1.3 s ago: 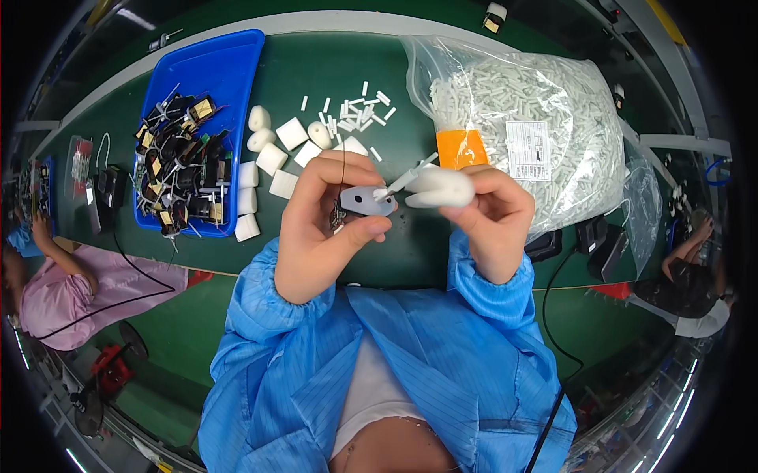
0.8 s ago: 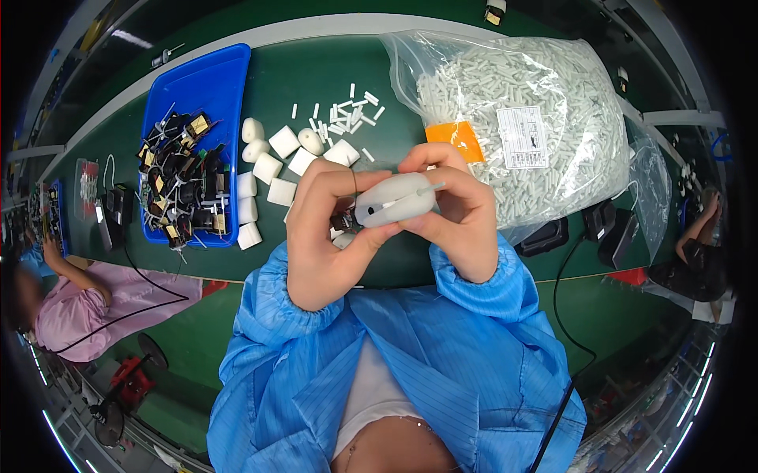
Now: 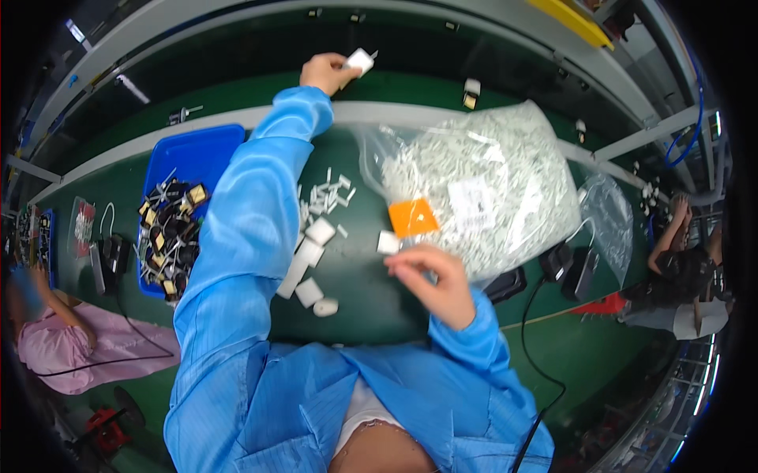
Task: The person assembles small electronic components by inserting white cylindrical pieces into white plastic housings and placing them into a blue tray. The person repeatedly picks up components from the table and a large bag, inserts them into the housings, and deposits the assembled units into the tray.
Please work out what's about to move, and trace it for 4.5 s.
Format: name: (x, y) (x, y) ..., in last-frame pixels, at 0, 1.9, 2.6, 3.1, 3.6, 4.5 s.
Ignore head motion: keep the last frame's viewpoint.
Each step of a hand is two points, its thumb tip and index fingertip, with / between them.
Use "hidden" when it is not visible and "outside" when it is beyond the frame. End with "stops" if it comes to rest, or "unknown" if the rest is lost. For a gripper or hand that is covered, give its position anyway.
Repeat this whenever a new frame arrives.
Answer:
black electronic module with grey cap: (347, 67) (479, 106) stops
white oval foam block: (360, 61) (485, 96) stops
black electronic module with grey cap: (179, 116) (324, 284) (337, 284) (234, 256) (304, 260) (325, 271)
white oval foam block: (326, 307) (326, 307) (326, 307) (326, 307) (365, 275) (357, 251)
small white sleeve tube: hidden (379, 263) (341, 276) (250, 237) hidden hidden
left hand: (359, 77)/(348, 69) (338, 284)/(335, 274) (343, 286)/(331, 266) (259, 258)/(245, 241) (323, 269)/(318, 242) (335, 284)/(323, 248)
right hand: (400, 267)/(393, 255) (384, 263)/(380, 247) (349, 274)/(359, 266) (344, 304)/(337, 285) (362, 298)/(370, 269) (365, 259)/(364, 241)

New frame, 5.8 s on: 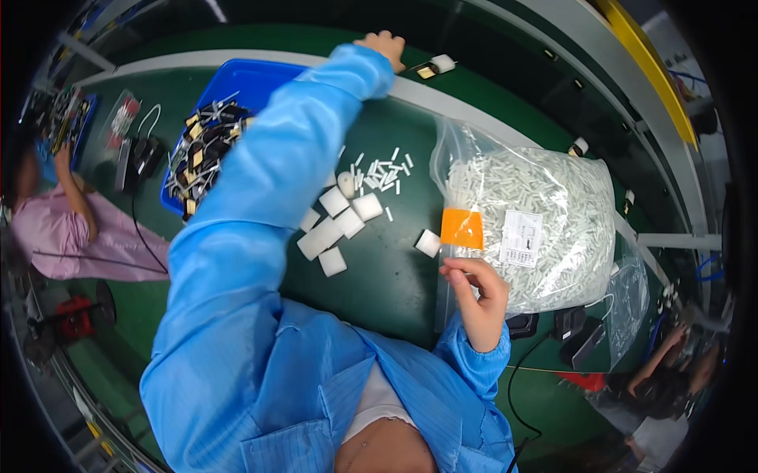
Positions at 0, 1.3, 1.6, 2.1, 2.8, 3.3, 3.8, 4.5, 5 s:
black electronic module with grey cap: hidden (330, 276) (347, 273) (368, 276) (279, 218) (310, 241) (382, 247) (384, 248) (383, 260)
white oval foam block: (333, 261) (333, 261) (333, 261) (333, 261) (333, 261) (364, 255) (428, 239) (409, 240) (424, 253)
small white sleeve tube: hidden (447, 268) (445, 266) (413, 270) (370, 232) (345, 210) (409, 226) hidden hidden
left hand: (397, 66)/(398, 42) (345, 287)/(331, 248) (353, 291)/(336, 252) (374, 291)/(365, 263) (287, 222)/(279, 181) (309, 229)/(322, 208) (371, 247)/(383, 219) (373, 251)/(381, 195) (392, 258)/(405, 205)
right hand: (453, 272)/(449, 260) (459, 271)/(458, 254) (452, 272)/(457, 253) (426, 274)/(429, 260) (384, 236)/(393, 210) (366, 268)/(368, 244) (427, 246)/(432, 227) (399, 255)/(420, 230) (392, 258)/(408, 230)

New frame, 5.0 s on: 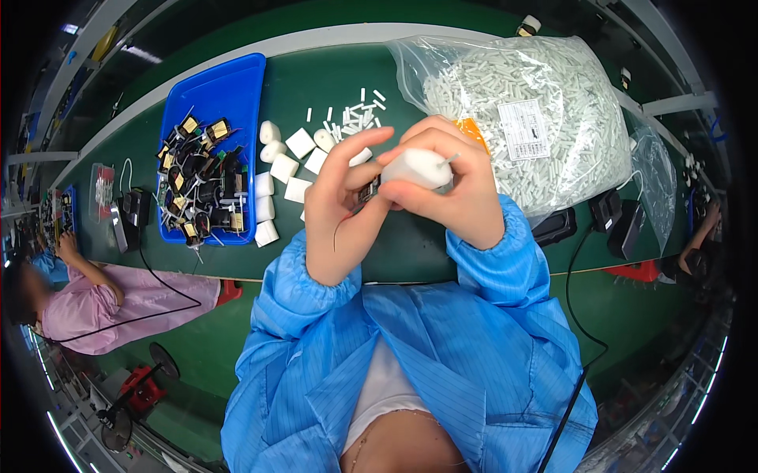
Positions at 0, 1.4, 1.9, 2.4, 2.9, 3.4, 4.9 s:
blue plastic tray: (211, 150) (226, 156) (215, 159) (212, 152) stops
black electronic module with grey cap: (370, 189) (329, 10) stops
white oval foam block: (416, 170) outside stops
black electronic module with grey cap: hidden hidden hidden (201, 198) (166, 163) (277, 142) (344, 240)
left hand: (390, 192)/(382, 132) (183, 142)/(183, 115) (224, 153)/(204, 121) (209, 207)/(209, 176) (172, 164)/(157, 155) (304, 160)/(290, 113) (384, 263)/(350, 245)
right hand: (388, 190)/(392, 154) (445, 169)/(438, 160) (435, 197)/(428, 188) (440, 201)/(432, 194) (397, 164)/(397, 162) (395, 135)/(388, 123) (393, 219)/(398, 212)

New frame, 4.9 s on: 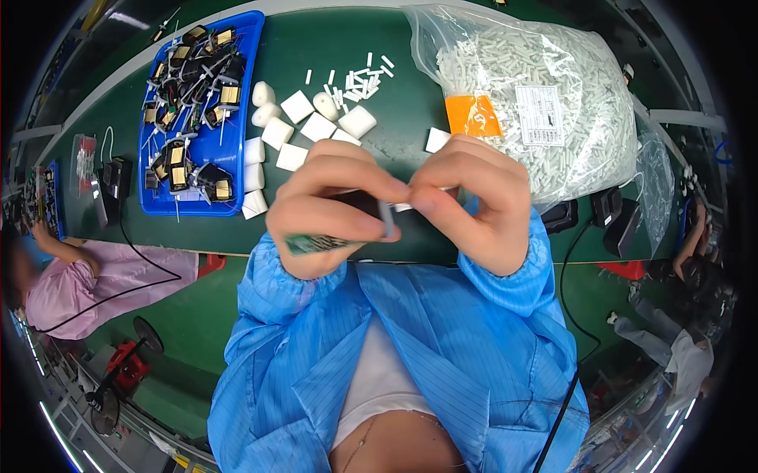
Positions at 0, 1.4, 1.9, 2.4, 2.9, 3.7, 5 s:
black electronic module with grey cap: (355, 216) (357, 175) (376, 188) (374, 201) outside outside outside
white oval foam block: (356, 121) (404, 144) (412, 174) (422, 190) outside outside outside
black electronic module with grey cap: hidden hidden hidden hidden outside outside (364, 198)
left hand: (397, 245)/(365, 224) (370, 180)/(362, 146) (404, 203)/(379, 166) (422, 213)/(411, 154) outside outside (389, 148)/(404, 150)
right hand: (411, 195)/(417, 187) (413, 161)/(416, 132) (412, 194)/(414, 164) (422, 213)/(419, 170) (485, 140)/(478, 128) (393, 87)/(381, 83) (422, 177)/(426, 161)

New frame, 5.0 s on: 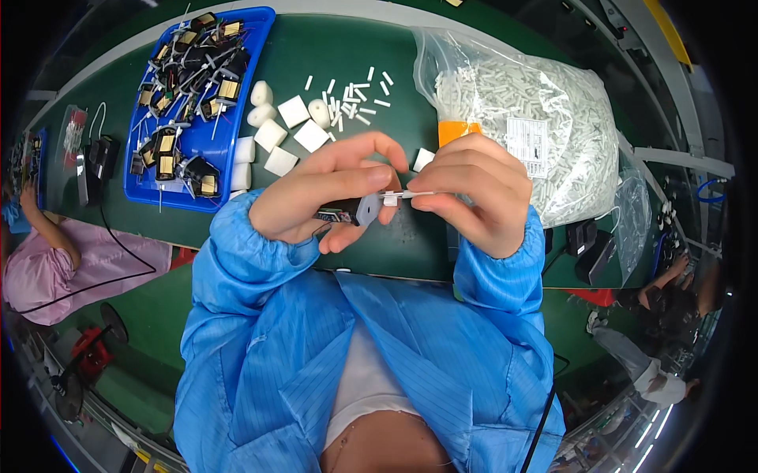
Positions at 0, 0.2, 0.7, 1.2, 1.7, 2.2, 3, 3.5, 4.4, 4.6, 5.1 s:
black electronic module with grey cap: (352, 212) (359, 208) (362, 204) (251, 184) (317, 172) (392, 169) (385, 191) outside outside stops
white oval foam block: (319, 114) (319, 114) (319, 114) (314, 114) (364, 167) (454, 159) (441, 188) outside outside stops
black electronic module with grey cap: hidden hidden hidden hidden hidden hidden hidden hidden (192, 58) (181, 66) (284, 183)
small white sleeve tube: (419, 194) (398, 190) (326, 162) (262, 140) (347, 140) hidden hidden hidden hidden hidden hidden
left hand: (386, 169)/(398, 171) (395, 171)/(395, 179) (377, 221)/(387, 181) (248, 180)/(268, 154) (332, 184)/(337, 149) (407, 194)/(399, 146) (381, 197)/(406, 117) outside (212, 60)/(188, 54) (200, 58)/(185, 51) (315, 192)/(309, 150)
right hand: (413, 199)/(419, 185) (410, 187)/(425, 182) (403, 189)/(418, 184) (330, 119)/(310, 99) (367, 182)/(369, 145) (450, 178)/(451, 151) (406, 202)/(418, 159) (501, 176)/(507, 144) (407, 150)/(395, 143) (361, 126)/(354, 121) (383, 126)/(378, 114)

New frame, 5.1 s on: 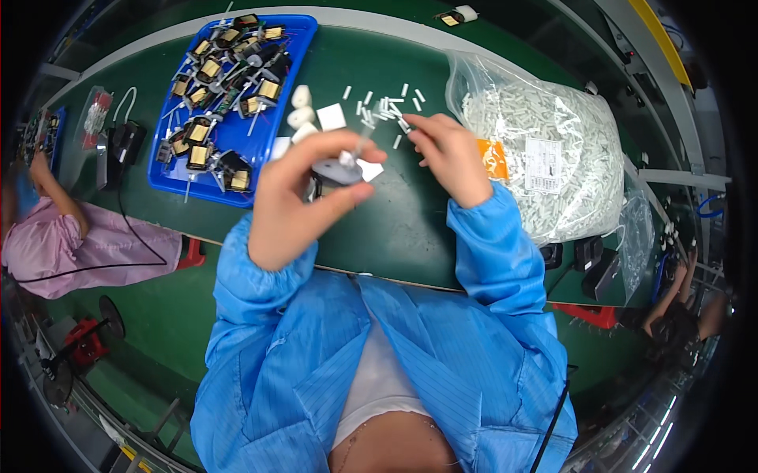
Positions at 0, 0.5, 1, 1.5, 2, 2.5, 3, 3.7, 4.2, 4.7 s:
black electronic module with grey cap: (335, 175) (405, 223) (424, 225) (412, 232) (402, 226) (312, 205) (342, 194) (396, 181) (424, 197) (411, 213)
white oval foam block: (370, 169) (370, 169) (370, 169) (370, 169) (370, 169) (370, 169) (408, 179) (436, 193) (461, 181) (454, 200)
small white sleeve tube: (404, 125) (496, 203) (457, 214) (460, 220) (389, 194) (334, 176) (365, 161) (417, 145) hidden hidden
left hand: (363, 187)/(363, 146) (419, 233)/(434, 202) (428, 228)/(456, 156) (418, 237)/(438, 163) (405, 227)/(432, 168) (340, 209)/(328, 185) (366, 208)/(357, 172) (427, 194)/(407, 157) (431, 208)/(429, 152) (435, 228)/(434, 166)
right hand: (417, 138)/(413, 126) (496, 209)/(505, 185) (459, 216)/(465, 206) (461, 225)/(464, 211) (430, 216)/(438, 210) (415, 177)/(409, 162) (409, 199)/(399, 166) (436, 211)/(438, 177) (465, 199)/(470, 187) (433, 213)/(450, 178)

